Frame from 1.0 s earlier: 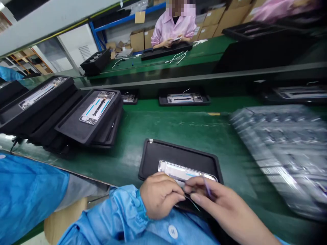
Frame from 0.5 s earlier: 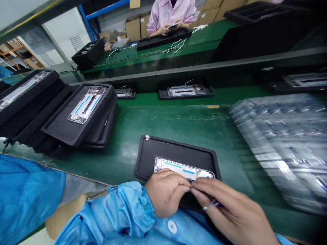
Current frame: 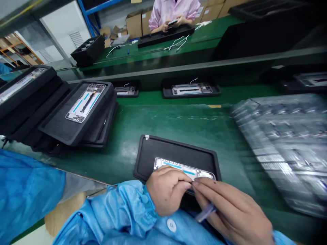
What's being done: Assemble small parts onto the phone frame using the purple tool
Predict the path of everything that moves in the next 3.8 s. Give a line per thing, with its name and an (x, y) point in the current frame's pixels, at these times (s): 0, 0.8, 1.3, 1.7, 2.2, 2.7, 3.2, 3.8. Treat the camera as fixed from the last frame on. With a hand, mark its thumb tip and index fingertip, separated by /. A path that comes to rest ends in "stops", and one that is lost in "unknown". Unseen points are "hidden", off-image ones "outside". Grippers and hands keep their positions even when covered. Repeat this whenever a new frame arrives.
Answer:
purple pry tool: (205, 213) (185, 176) (186, 175) (184, 175) (184, 174) (187, 175) (226, 171) (215, 174)
left hand: (188, 180)/(192, 180) (169, 167)/(173, 159) (169, 166)/(173, 159) (169, 166)/(173, 160) (169, 165)/(173, 161) (169, 166)/(172, 161) stops
right hand: (198, 190)/(191, 183) (193, 170)/(186, 166) (195, 170)/(187, 167) (192, 169)/(185, 165) (193, 177)/(187, 167) (197, 177)/(190, 168) (200, 168)/(196, 166) (196, 169)/(191, 167)

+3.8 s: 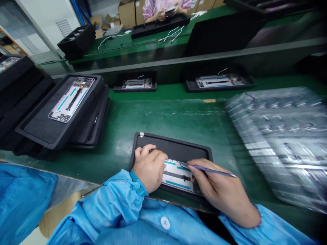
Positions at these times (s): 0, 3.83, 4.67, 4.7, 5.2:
purple pry tool: (209, 170) (238, 193) (304, 130) (304, 131) outside
black foam tray with phone frame: (60, 109) (164, 161) (167, 164) stops
left hand: (161, 164)/(167, 160) (132, 148)/(129, 143) (138, 153)/(138, 151) (139, 154)/(138, 151) (136, 150)/(137, 149)
right hand: (191, 166)/(185, 164) (220, 196)/(205, 177) (318, 134)/(310, 138) (317, 134)/(309, 138) outside

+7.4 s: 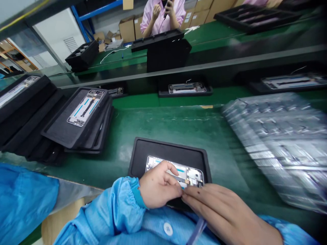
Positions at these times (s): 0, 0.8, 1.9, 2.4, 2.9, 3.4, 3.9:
purple pry tool: (197, 230) (178, 177) (179, 176) (175, 179) (209, 167) (203, 169) (202, 168)
left hand: (186, 195)/(179, 177) (160, 164)/(163, 161) (160, 165)/(163, 162) stops
right hand: (206, 209)/(180, 196) (183, 167)/(177, 164) (186, 170)/(176, 164) (186, 174)/(174, 165) (187, 163)/(184, 163) (183, 164)/(181, 165) (183, 163)/(181, 164)

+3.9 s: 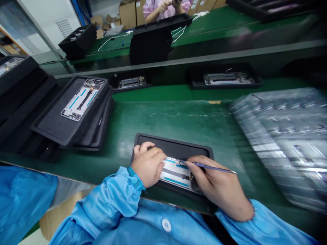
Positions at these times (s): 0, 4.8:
purple pry tool: (209, 167) (316, 97)
right hand: (188, 161)/(185, 163) (323, 99)/outside

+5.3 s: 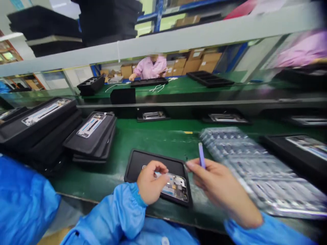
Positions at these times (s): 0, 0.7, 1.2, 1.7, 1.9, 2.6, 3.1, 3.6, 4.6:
purple pry tool: (224, 151) (188, 183) (182, 215) (167, 183) (169, 185) (167, 186) (193, 172) (187, 173) (187, 173)
small black phone part: hidden (167, 180) (169, 190) hidden hidden hidden hidden hidden hidden
left hand: (167, 178)/(166, 171) (167, 180)/(158, 174) (170, 187)/(165, 178) (156, 178)/(158, 172) stops

